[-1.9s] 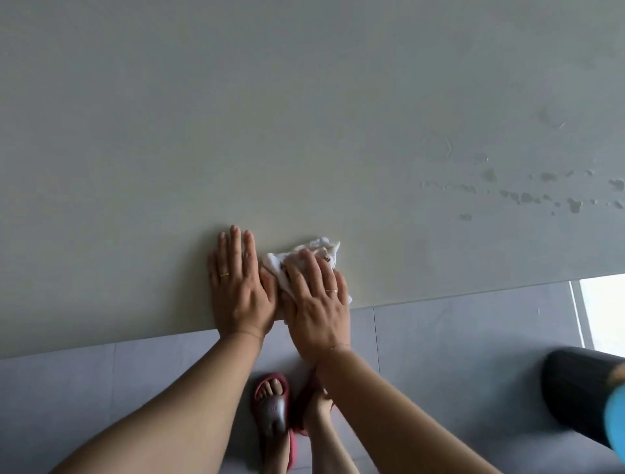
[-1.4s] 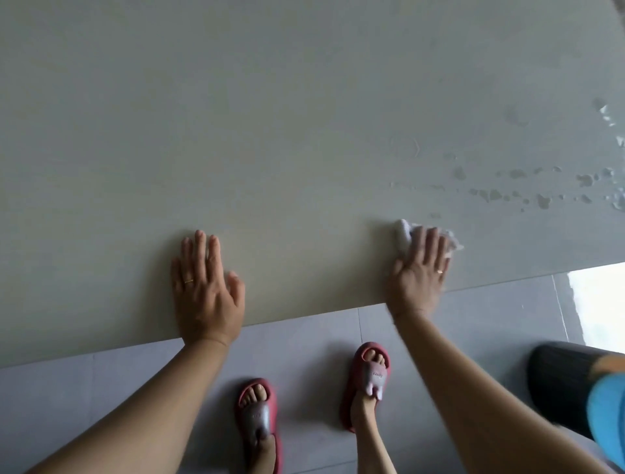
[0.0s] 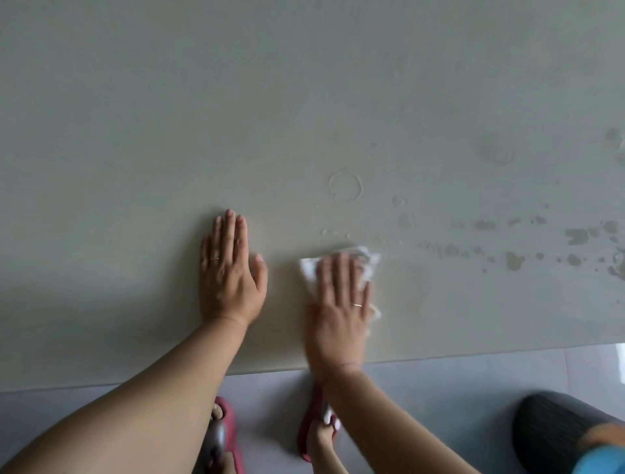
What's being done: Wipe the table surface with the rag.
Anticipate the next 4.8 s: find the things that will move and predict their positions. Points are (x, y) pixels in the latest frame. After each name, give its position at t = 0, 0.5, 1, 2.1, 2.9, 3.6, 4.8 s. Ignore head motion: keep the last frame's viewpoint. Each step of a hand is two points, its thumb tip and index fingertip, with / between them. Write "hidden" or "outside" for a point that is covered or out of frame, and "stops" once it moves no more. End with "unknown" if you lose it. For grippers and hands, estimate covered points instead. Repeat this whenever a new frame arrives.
white patterned rag: (341, 280) (403, 227) (410, 180) (346, 125) (377, 87) (322, 52) outside
left hand: (253, 255)/(236, 220) (249, 256)/(236, 221) (249, 255)/(235, 221) (253, 237)/(237, 201) (261, 121)/(245, 93) (259, 125)/(244, 96) (262, 44)/(235, 23)
right hand: (314, 303)/(327, 258) (372, 235)/(393, 202) (385, 187)/(402, 158) (326, 145)/(329, 112) (349, 88)/(372, 63) (297, 56)/(309, 22) outside

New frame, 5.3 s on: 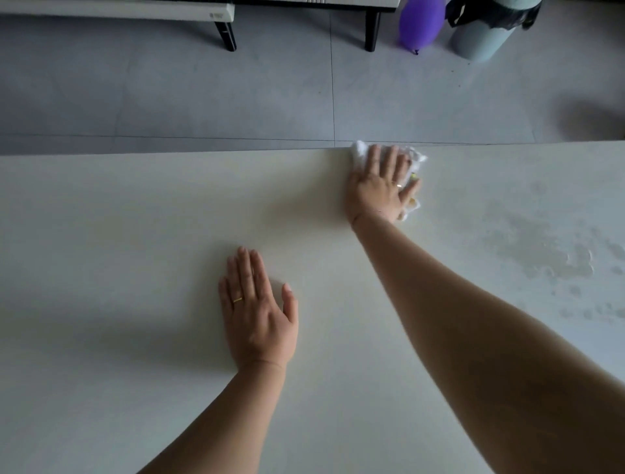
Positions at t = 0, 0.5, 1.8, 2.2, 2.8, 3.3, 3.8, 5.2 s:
white patterned rag: (388, 174) (411, 181) (437, 272) (437, 263) (469, 172) (416, 193) (422, 248) (536, 375)
left hand: (281, 286)/(250, 256) (282, 286)/(251, 256) (395, 271)/(382, 240) (383, 280)/(361, 243) (379, 281)/(357, 244) (380, 281)/(358, 244) (385, 279)/(358, 245) (380, 281)/(359, 242)
right hand: (357, 167)/(375, 144) (390, 180)/(388, 158) (463, 273)/(490, 238) (406, 264)/(421, 228) (446, 170)/(462, 142) (405, 206)/(404, 170) (398, 261)/(408, 223) (510, 385)/(524, 342)

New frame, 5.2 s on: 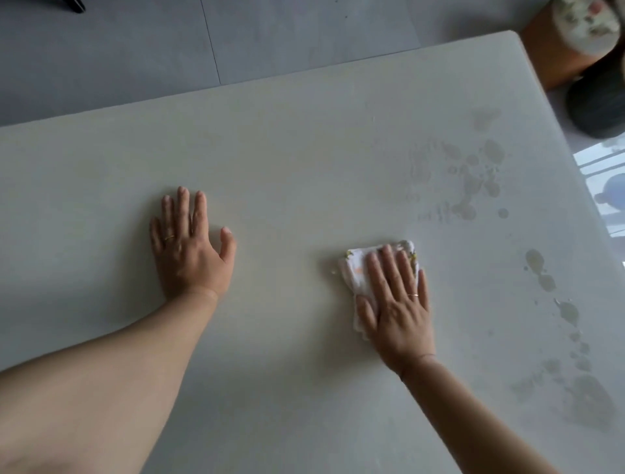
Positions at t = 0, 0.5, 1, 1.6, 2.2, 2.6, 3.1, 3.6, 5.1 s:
white patterned rag: (382, 282) (364, 320) (350, 368) (436, 354) (457, 403) (415, 455) outside outside (551, 411)
left hand: (222, 230)/(197, 196) (221, 230)/(197, 196) (304, 418)/(275, 380) (301, 419)/(273, 379) (294, 428)/(276, 384) (301, 470)/(284, 417) outside outside (428, 416)/(398, 374)
right hand: (361, 297)/(372, 256) (344, 335)/(355, 290) (341, 395)/(338, 351) (410, 343)/(437, 307) (433, 386)/(451, 353) (387, 460)/(390, 411) outside outside (524, 422)/(518, 376)

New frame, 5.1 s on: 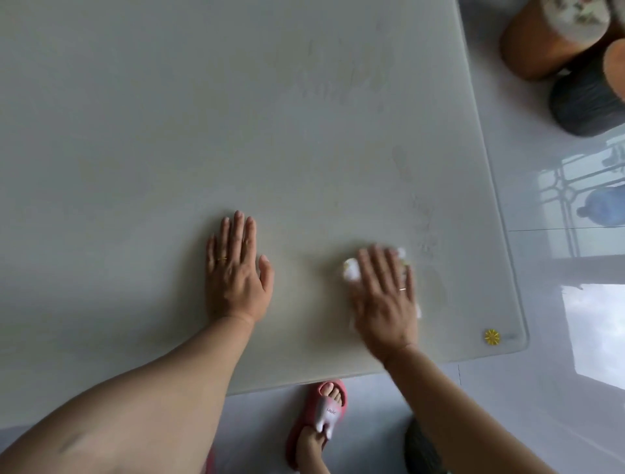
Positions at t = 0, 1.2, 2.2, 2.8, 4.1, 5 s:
white patterned rag: (381, 284) (375, 186) (343, 130) (361, 86) (335, 24) outside
left hand: (260, 256)/(248, 222) (258, 263)/(245, 225) (232, 109)/(210, 82) (231, 112)/(212, 85) (231, 109)/(212, 84) (264, 68)/(240, 45)
right hand: (355, 289)/(362, 253) (354, 171)/(373, 150) (318, 132)/(326, 101) (340, 77)/(358, 54) (312, 17)/outside outside

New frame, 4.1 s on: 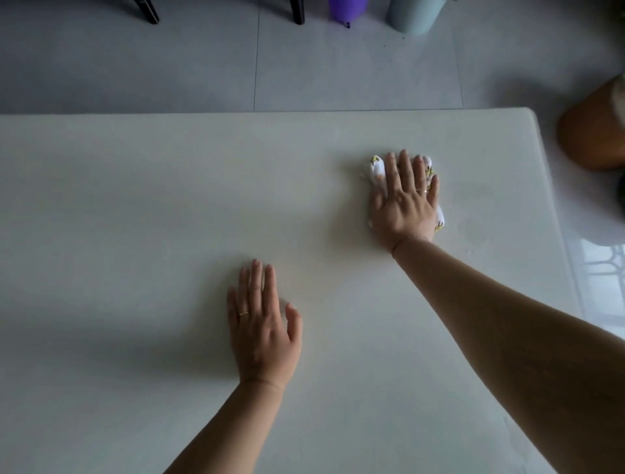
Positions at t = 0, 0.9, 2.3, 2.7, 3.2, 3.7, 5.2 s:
white patterned rag: (404, 193) (396, 159) (498, 194) (499, 249) (511, 321) (530, 412) outside
left hand: (286, 302)/(265, 266) (323, 244)/(296, 213) (322, 243)/(296, 211) (322, 243)/(296, 210) (322, 244)/(297, 210) (347, 321)/(317, 281) (404, 457)/(387, 405)
right hand: (379, 187)/(392, 155) (370, 157)/(377, 125) (473, 182)/(495, 156) (470, 243)/(483, 213) (480, 312)/(497, 280) (500, 394)/(520, 362) outside

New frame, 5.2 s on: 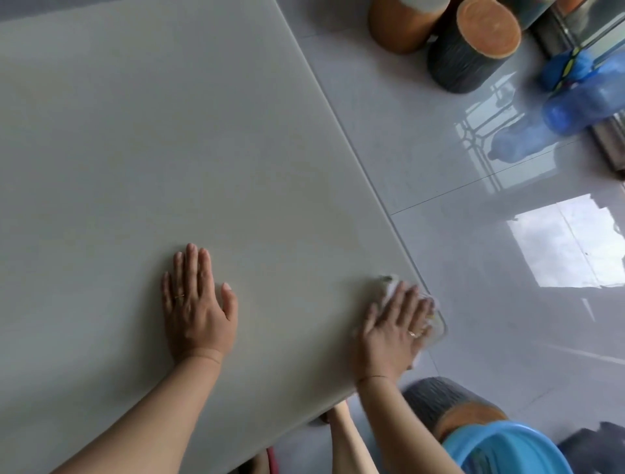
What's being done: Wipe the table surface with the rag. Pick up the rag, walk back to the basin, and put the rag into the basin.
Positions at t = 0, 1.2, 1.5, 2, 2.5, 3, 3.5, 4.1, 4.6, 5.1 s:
white patterned rag: (402, 315) (314, 171) (305, 128) (274, 81) (248, 35) outside (297, 98) (377, 251) (412, 335) (438, 339)
left hand: (222, 284)/(200, 252) (210, 120)/(179, 92) (212, 119)/(183, 94) (212, 118)/(183, 97) (212, 119)/(184, 99) (214, 120)/(184, 97) (213, 119)/(185, 97) (292, 196)/(271, 175) (404, 344)/(386, 329) (424, 314)/(405, 308)
right hand: (376, 302)/(404, 280) (292, 178)/(290, 146) (278, 124)/(290, 91) (249, 79)/(260, 46) (222, 32)/(231, 1) outside (273, 104)/(273, 72) (352, 257)/(359, 224) (415, 347)/(431, 311) (450, 339)/(452, 349)

